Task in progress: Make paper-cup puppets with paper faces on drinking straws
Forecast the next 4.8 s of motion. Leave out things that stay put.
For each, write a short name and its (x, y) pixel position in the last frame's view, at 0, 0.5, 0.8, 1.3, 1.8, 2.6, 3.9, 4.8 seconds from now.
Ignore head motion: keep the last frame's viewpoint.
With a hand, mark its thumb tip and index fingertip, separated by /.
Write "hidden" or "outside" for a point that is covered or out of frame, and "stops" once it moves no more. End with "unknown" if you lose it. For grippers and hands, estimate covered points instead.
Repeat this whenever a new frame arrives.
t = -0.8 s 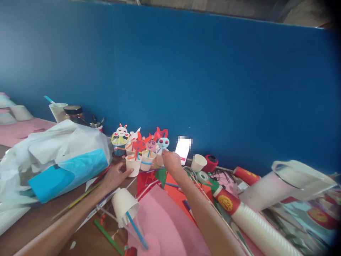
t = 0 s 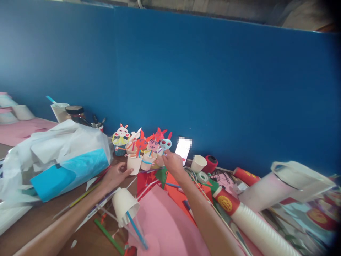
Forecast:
small pink paper piece: hidden hidden hidden hidden outside (185, 188) (167, 179) (165, 152)
left hand: (133, 169)/(131, 167) (132, 168)/(129, 168) (124, 166)/(122, 164) (184, 224)/(190, 224) outside (175, 190)/(173, 193) (170, 181)/(167, 183) (170, 167)/(165, 167)
right hand: (165, 156)/(166, 154) (165, 156)/(165, 154) (177, 151)/(174, 153) outside/(330, 101) unknown

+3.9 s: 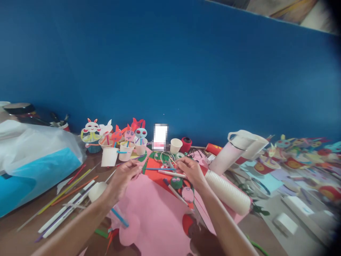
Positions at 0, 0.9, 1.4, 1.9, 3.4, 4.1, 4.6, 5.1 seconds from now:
small pink paper piece: (140, 165) (132, 141) (132, 142) (136, 144) (145, 153) (151, 161) stops
black-handled scissors: hidden hidden hidden hidden (166, 172) (159, 177) stops
left hand: (143, 166)/(141, 169) (138, 154)/(134, 155) (139, 154)/(135, 155) (142, 155)/(139, 155) (147, 161)/(146, 166) (152, 165)/(149, 168) (152, 164)/(151, 168) (153, 164)/(152, 169)
right hand: (177, 163)/(174, 165) (181, 175)/(182, 175) (172, 183)/(174, 185) (185, 181)/(184, 178) (171, 187)/(162, 172) (161, 191)/(157, 181) (159, 191)/(157, 181) (160, 189)/(156, 180)

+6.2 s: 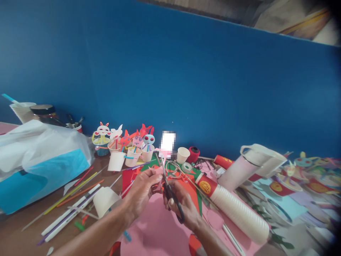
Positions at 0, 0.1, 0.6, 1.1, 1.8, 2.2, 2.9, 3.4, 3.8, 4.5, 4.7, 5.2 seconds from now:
left hand: (162, 176)/(158, 180) (162, 175)/(158, 179) (161, 175)/(157, 179) (160, 176)/(157, 178) (158, 179)/(158, 180) (158, 178)/(158, 180) (157, 175)/(156, 177) stops

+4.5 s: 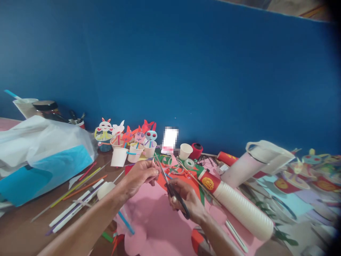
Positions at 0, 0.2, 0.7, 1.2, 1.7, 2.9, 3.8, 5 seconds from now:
small pink paper piece: (158, 168) (158, 168) (158, 167) (158, 168) (159, 167) (159, 168) (158, 167) (171, 190)
black-handled scissors: (169, 185) (169, 185) (170, 185) (170, 185) (171, 184) (171, 184) (171, 184) (179, 179)
left hand: (158, 172)/(158, 174) (158, 172)/(157, 174) (158, 171)/(158, 174) (158, 174)/(158, 174) (157, 172)/(154, 173) (157, 171)/(152, 172) (157, 172)/(154, 172) (166, 198)/(166, 196)
right hand: (171, 199)/(167, 188) (169, 199)/(167, 188) (171, 198)/(167, 187) (170, 197)/(167, 187) (171, 195)/(168, 186) (171, 195)/(169, 186) (171, 196)/(169, 187) (172, 195)/(177, 178)

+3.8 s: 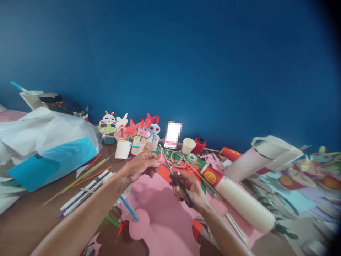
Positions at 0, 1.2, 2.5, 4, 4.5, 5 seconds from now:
small pink paper piece: (161, 160) (174, 181) (161, 157) stops
black-handled scissors: (174, 176) (182, 172) (179, 173) (174, 178) stops
left hand: (160, 164)/(157, 164) (169, 189)/(169, 188) (166, 160)/(165, 163) (168, 163)/(167, 165) stops
right hand: (174, 187)/(172, 179) (175, 186)/(179, 171) (176, 184)/(178, 174) (171, 190)/(171, 180) stops

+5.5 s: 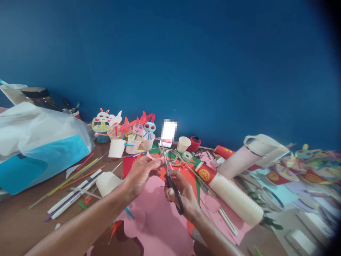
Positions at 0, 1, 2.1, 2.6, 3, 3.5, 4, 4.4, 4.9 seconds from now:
small pink paper piece: (154, 156) (152, 155) (157, 153) stops

